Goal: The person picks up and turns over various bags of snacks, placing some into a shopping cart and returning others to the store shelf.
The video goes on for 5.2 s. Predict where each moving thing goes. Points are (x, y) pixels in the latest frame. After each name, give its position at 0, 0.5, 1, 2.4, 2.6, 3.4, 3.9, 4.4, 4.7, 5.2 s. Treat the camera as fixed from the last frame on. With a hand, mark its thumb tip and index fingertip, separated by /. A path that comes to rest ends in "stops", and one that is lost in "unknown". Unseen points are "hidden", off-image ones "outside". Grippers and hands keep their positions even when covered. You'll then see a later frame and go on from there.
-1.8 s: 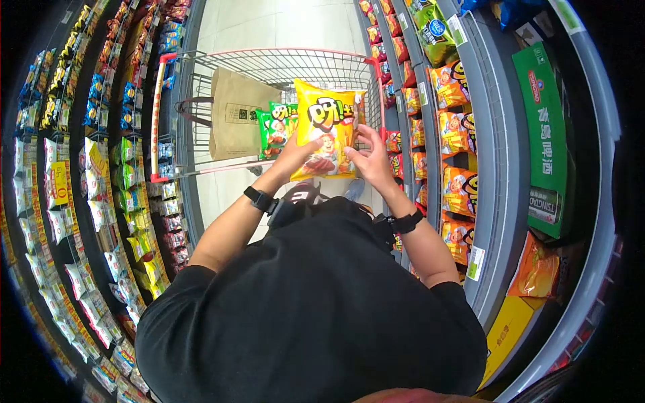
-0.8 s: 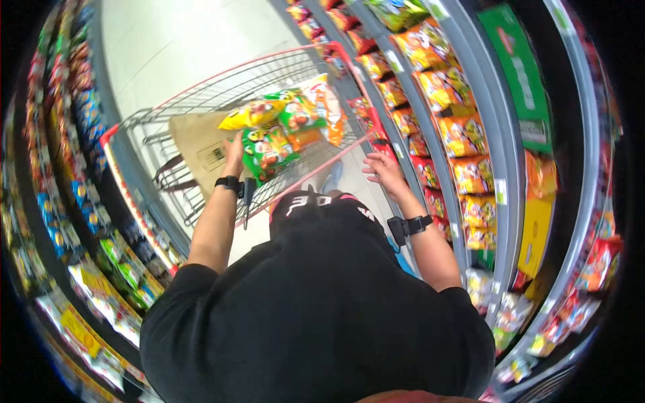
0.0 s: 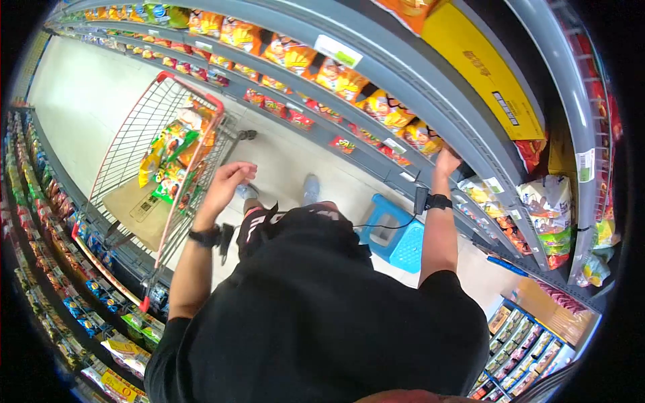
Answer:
yellow potato snack bag: (423, 137) (427, 139) (454, 163) (180, 223) (184, 213) (227, 160) (228, 154) (177, 137) (165, 153) (162, 155)
left hand: (246, 169)/(253, 169) outside outside (160, 255)/(157, 225) (165, 246)/(157, 215) (202, 166)/(200, 148) (199, 151)/(206, 147) (167, 145)/(157, 140) (137, 164)/(152, 161) (135, 162)/(146, 158)
right hand: (447, 136)/(456, 134) (457, 139)/(459, 137) (465, 182)/(467, 182) (171, 243)/(172, 217) (175, 228)/(173, 209) (232, 154)/(225, 138) (225, 135)/(220, 146) (172, 150)/(172, 129) (149, 150)/(157, 152) (147, 155)/(161, 145)

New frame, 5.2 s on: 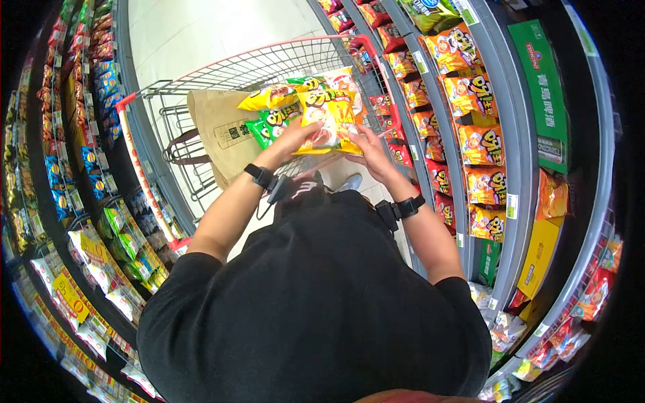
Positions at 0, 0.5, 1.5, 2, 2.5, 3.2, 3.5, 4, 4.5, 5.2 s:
yellow potato snack bag: (326, 121) (334, 77) (338, 70) stops
yellow potato snack bag: (487, 223) (487, 223) (487, 223) (487, 223) (481, 247) (423, 209) (402, 169) (349, 122) (334, 122) (312, 112)
left hand: (323, 121)/(324, 120) (340, 91)/(338, 94) (390, 213)/(388, 205) (407, 224)/(406, 216) (411, 225)/(410, 214) (431, 209)/(427, 191) (392, 159)/(386, 140) (351, 125)/(350, 109) (320, 106)/(339, 115) (304, 134)/(301, 113)
right hand: (352, 134)/(354, 127) (432, 190)/(431, 183) (489, 240)/(493, 240) (489, 222)/(491, 220) (481, 257)/(489, 256) (450, 225)/(440, 202) (421, 172)/(416, 159) (384, 133)/(395, 112) (358, 117)/(340, 119) (338, 135)/(336, 125)

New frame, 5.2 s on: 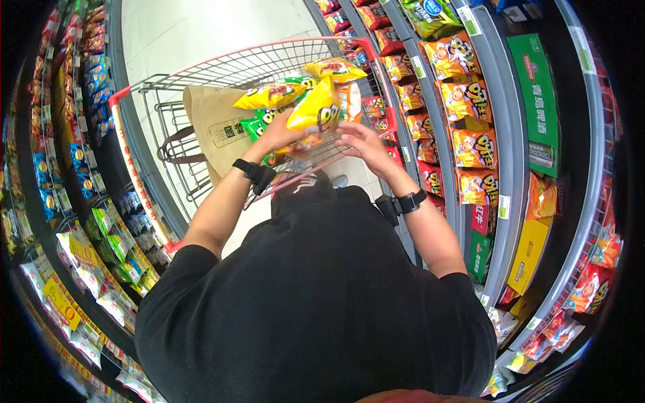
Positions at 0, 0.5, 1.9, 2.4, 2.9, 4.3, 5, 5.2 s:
yellow potato snack bag: (313, 113) (332, 134) (320, 142) stops
orange potato snack bag: (478, 187) (478, 187) (478, 197) (377, 179) (340, 187) (407, 192) (422, 176) (417, 158)
left hand: (306, 135)/(303, 114) (321, 148)/(316, 131) (313, 170)/(301, 151) (337, 219)/(337, 173) (321, 207)/(318, 173) (421, 208)/(417, 190) (422, 182)/(411, 159) (425, 181)/(415, 159)
right hand: (343, 137)/(340, 127) (467, 182)/(471, 182) (479, 212)/(485, 212) (403, 201)/(413, 187) (360, 211)/(353, 185) (445, 215)/(434, 191) (448, 196)/(444, 178) (435, 187)/(440, 163)

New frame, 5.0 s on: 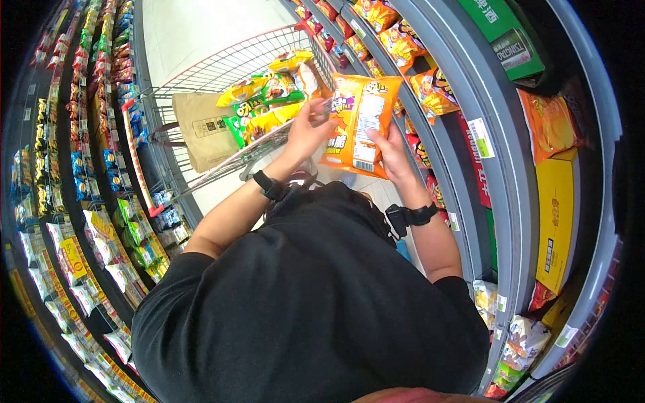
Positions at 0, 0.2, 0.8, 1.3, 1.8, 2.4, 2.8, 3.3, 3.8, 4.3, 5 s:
orange potato snack bag: (360, 125) (345, 106) (253, 107) (231, 105) (238, 116) (228, 117) stops
orange potato snack bag: (434, 93) (434, 93) (434, 93) (434, 93) (437, 90) (415, 86) (362, 142) (380, 218) (373, 214) (397, 212) (388, 217)
left hand: (335, 120)/(323, 101) (332, 116)/(324, 99) (235, 105)/(243, 107) (210, 112)/(209, 95) (219, 115)/(219, 105) (238, 97)/(241, 88) (316, 166)/(333, 106) (378, 219)/(385, 195) (369, 216)/(372, 187) (370, 214)/(378, 185) (372, 231)/(383, 204)
right hand: (370, 130)/(373, 115) (344, 119)/(360, 98) (379, 96)/(392, 92) (460, 87)/(465, 97) (456, 96)/(464, 99) (422, 104)/(430, 102) (385, 158)/(392, 149) (388, 240)/(399, 209) (398, 227)/(395, 207) (407, 221)/(409, 206) (423, 240)/(429, 208)

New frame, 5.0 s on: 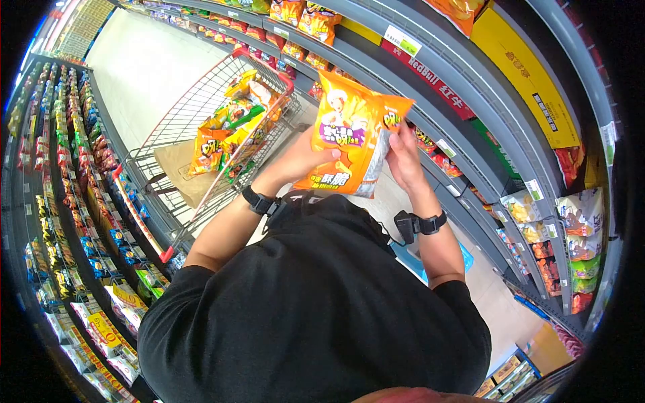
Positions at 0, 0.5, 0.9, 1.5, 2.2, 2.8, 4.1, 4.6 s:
orange potato snack bag: (352, 136) (348, 136) (333, 133) (279, 101) (227, 118) (195, 118) stops
orange potato snack bag: (319, 22) (319, 22) (319, 22) (319, 22) (319, 22) (319, 22) (316, 21) (210, 65)
left hand: (341, 153)/(343, 129) (335, 132)/(339, 122) (313, 120)/(319, 119) (260, 103)/(255, 92) (194, 121)/(203, 121) (178, 110)/(187, 110) (67, 54)/outside (155, 96)/(151, 73)
right hand: (392, 134)/(387, 112) (379, 124)/(367, 120) (345, 127)/(339, 123) (268, 109)/(281, 85) (248, 89)/(251, 87) (264, 63)/(266, 62) (316, 26)/(325, 17) (208, 68)/(214, 49)

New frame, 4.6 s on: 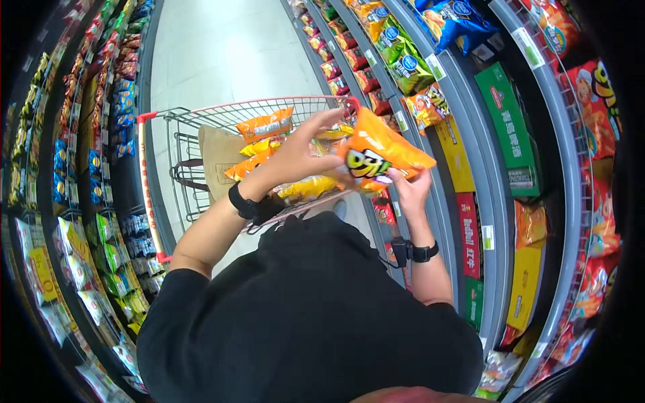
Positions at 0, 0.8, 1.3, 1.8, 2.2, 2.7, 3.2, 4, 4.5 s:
orange potato snack bag: (381, 153) (307, 182) (379, 175) (404, 208) (407, 209) (390, 197) (382, 177) (288, 146) (261, 185)
left hand: (342, 165)/(341, 115) (290, 187)/(289, 164) (372, 205)/(365, 175) (406, 221)/(401, 202) (415, 224)/(411, 207) (396, 192)/(383, 187) (369, 177)/(357, 165) (281, 161)/(276, 143) (243, 187)/(244, 170)
right hand: (391, 170)/(405, 153) (316, 185)/(311, 170) (391, 189)/(390, 169) (442, 206)/(432, 183) (439, 200)/(428, 186) (414, 194)/(400, 192) (396, 182)/(395, 170) (431, 124)/(441, 125) (444, 107)/(446, 111)

